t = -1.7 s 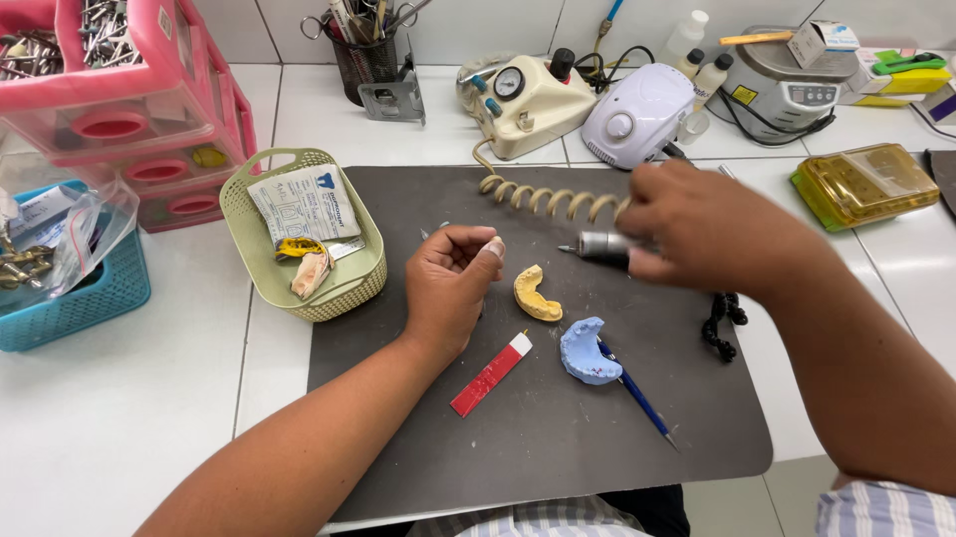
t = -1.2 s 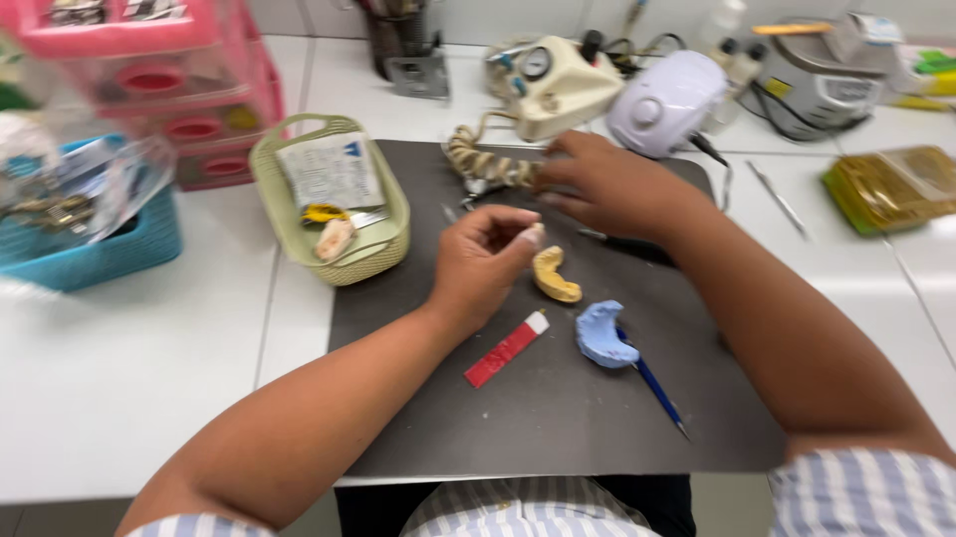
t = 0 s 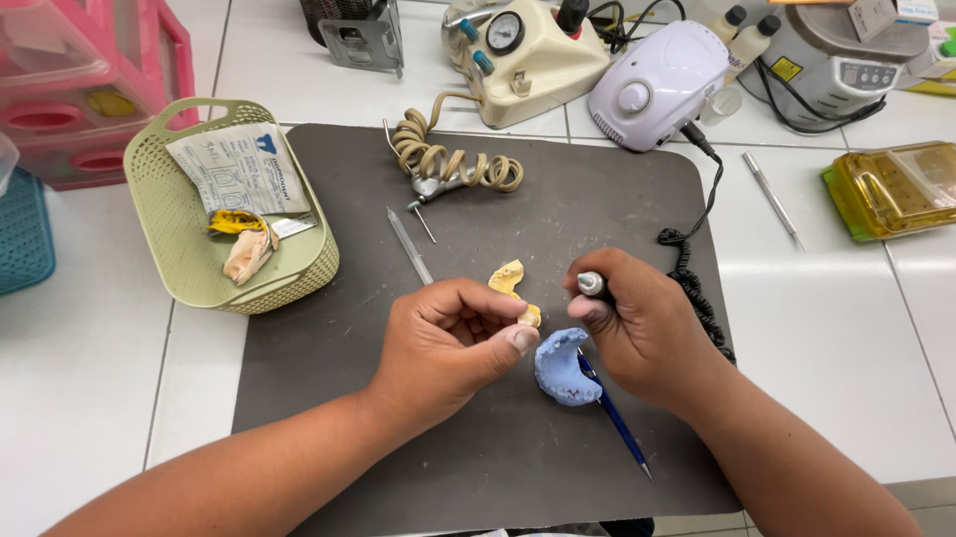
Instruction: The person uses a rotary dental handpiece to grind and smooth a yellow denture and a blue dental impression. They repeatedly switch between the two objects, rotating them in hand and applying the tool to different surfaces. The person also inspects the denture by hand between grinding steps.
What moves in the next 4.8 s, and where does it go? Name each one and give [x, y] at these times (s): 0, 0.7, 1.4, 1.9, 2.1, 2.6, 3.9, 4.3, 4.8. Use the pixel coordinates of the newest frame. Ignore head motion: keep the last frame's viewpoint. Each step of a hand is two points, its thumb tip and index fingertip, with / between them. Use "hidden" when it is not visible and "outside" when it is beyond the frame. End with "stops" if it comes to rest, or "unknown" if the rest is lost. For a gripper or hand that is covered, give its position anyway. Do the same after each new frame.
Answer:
rotary dental handpiece with black cord: [595, 285] [601, 326] [576, 343] [579, 334] [578, 333] [580, 332] [584, 334] stops
small yellowish denture tooth piece: [526, 321] [548, 339] [544, 367] [537, 359] [535, 353] [532, 350] [533, 348] [537, 354] [538, 355]
left hand: [521, 336]/[517, 315] [537, 360]/[539, 341] [534, 392]/[519, 381] [531, 384]/[515, 373] [530, 380]/[511, 369] [527, 374]/[503, 366] [529, 372]/[508, 364] [533, 375]/[509, 371] [534, 377]/[515, 369]
right hand: [566, 301]/[574, 281] [554, 341]/[550, 330] [536, 393]/[576, 344] [529, 386]/[579, 336] [527, 380]/[582, 334] [529, 379]/[585, 336] [551, 373]/[583, 335] [565, 367]/[586, 336] [556, 350]/[586, 333]

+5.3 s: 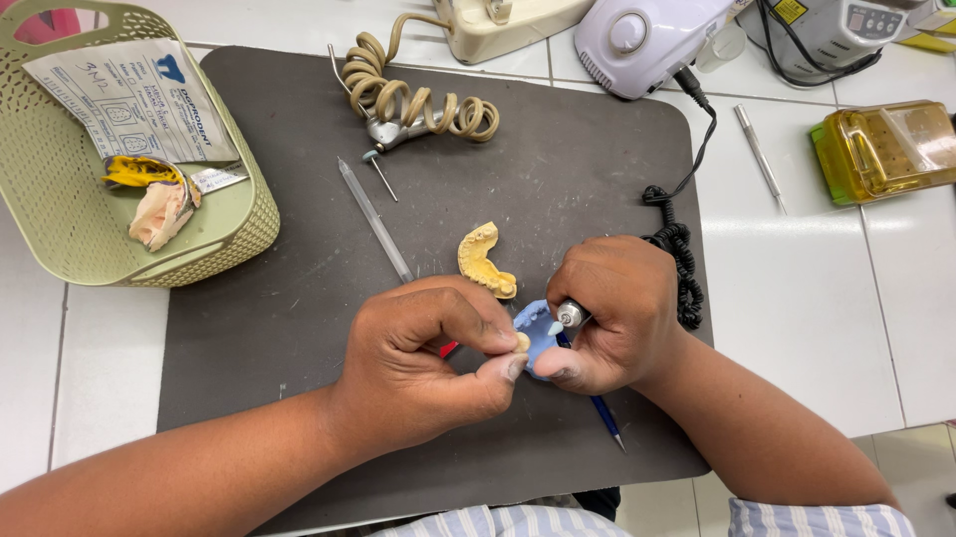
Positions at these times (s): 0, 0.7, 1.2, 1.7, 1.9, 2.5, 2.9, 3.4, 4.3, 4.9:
rotary dental handpiece with black cord: [571, 315] [563, 329] [559, 334] [558, 335] [558, 335] [557, 337] [561, 337] [561, 335] [567, 345] [562, 345]
small yellowish denture tooth piece: [521, 342] [529, 356] [530, 360] [529, 360] [530, 364] [531, 364] [534, 364] [534, 364] [534, 373] [534, 373]
left hand: [515, 369]/[497, 358] [519, 379]/[500, 369] [520, 383]/[500, 376] [520, 383]/[500, 376] [520, 387]/[499, 380] [521, 388]/[501, 382] [523, 387]/[502, 380] [524, 389]/[500, 382] [523, 394]/[489, 392] [523, 396]/[485, 394]
right hand: [527, 372]/[570, 312] [516, 380]/[562, 324] [524, 388]/[560, 330] [522, 388]/[560, 330] [525, 391]/[562, 331] [524, 395]/[563, 334] [529, 393]/[567, 333] [526, 393]/[565, 333] [526, 404]/[567, 336] [529, 405]/[563, 336]

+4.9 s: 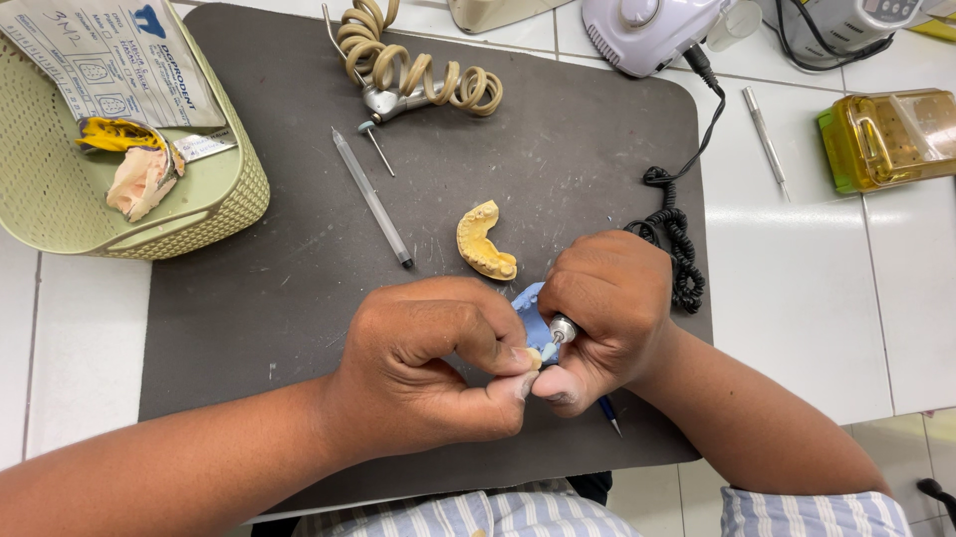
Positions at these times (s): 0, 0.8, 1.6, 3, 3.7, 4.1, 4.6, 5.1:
rotary dental handpiece with black cord: [563, 330] [568, 327] [606, 371] [594, 346] [601, 339] [599, 345] [602, 343] [606, 361]
small yellowish denture tooth piece: [533, 358] [531, 349] [521, 312] [524, 305] [532, 298] [529, 303] [529, 296] [533, 304]
left hand: [521, 381]/[482, 378] [516, 373]/[496, 362] [507, 324]/[493, 317] [512, 309]/[507, 298] [519, 308]/[521, 302] [520, 311]/[524, 302] [520, 303]/[521, 297] [518, 302]/[521, 299]
right hand: [527, 391]/[563, 320] [520, 379]/[567, 318] [530, 323]/[538, 307] [528, 316]/[539, 292] [541, 307]/[547, 289] [540, 309]/[546, 290] [541, 308]/[545, 295] [540, 311]/[549, 308]

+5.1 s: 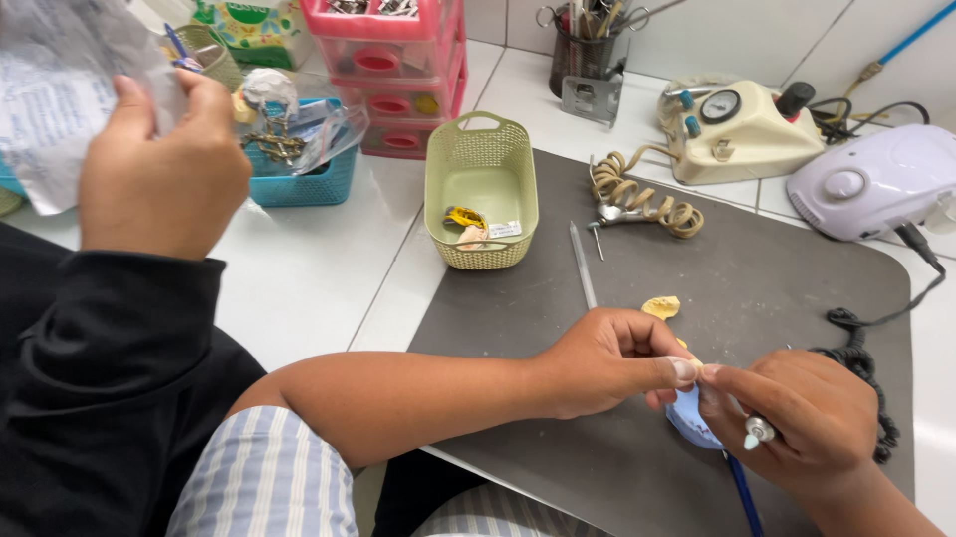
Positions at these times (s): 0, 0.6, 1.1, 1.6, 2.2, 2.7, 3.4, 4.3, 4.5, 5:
rotary dental handpiece with black cord: [760, 428] [738, 399] [731, 394] [730, 398] [730, 399] [735, 401] [730, 399] [775, 399] [767, 405] [768, 427]
small yellowish denture tooth piece: [698, 368] [690, 397] [691, 406] [693, 408] [693, 407] [696, 413] [693, 405] [704, 355] [700, 358] [688, 369]
left hand: [683, 367]/[685, 371] [677, 395]/[678, 404] [675, 403]/[673, 410] [677, 404]/[673, 411] [674, 401]/[674, 410] [679, 409]/[680, 417] [678, 403]/[675, 410] [686, 358]/[690, 369] [682, 358]/[692, 363] [674, 374]/[671, 383]
right hand: [703, 373]/[713, 362] [683, 402]/[738, 394] [682, 408]/[732, 394] [682, 410]/[733, 399] [684, 409]/[732, 401] [682, 414]/[737, 399] [680, 410]/[731, 395] [712, 375]/[720, 341] [707, 380]/[718, 352] [694, 381]/[705, 365]

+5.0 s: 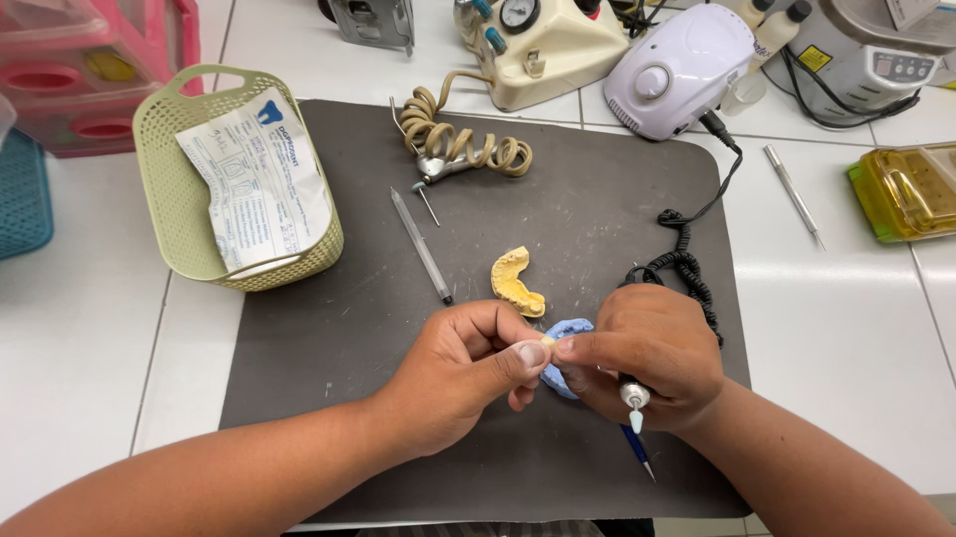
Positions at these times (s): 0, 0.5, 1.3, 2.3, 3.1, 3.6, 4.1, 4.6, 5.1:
rotary dental handpiece with black cord: [635, 392] [609, 338] [595, 345] [602, 349] [597, 353] [594, 351] stops
small yellowish denture tooth piece: [548, 343] [565, 364] [566, 372] [571, 373] [570, 375] [566, 373] [564, 368] stops
left hand: [536, 350]/[537, 358] [545, 371]/[550, 383] [552, 379]/[549, 389] [553, 375]/[561, 387] [555, 379]/[555, 390] [553, 377]/[552, 388] [552, 376]/[551, 384] stops
right hand: [556, 356]/[562, 344] [553, 371]/[600, 333] [555, 376]/[595, 341] [556, 379]/[600, 345] [555, 381]/[599, 345] [553, 378]/[599, 345] [554, 380]/[599, 340] stops

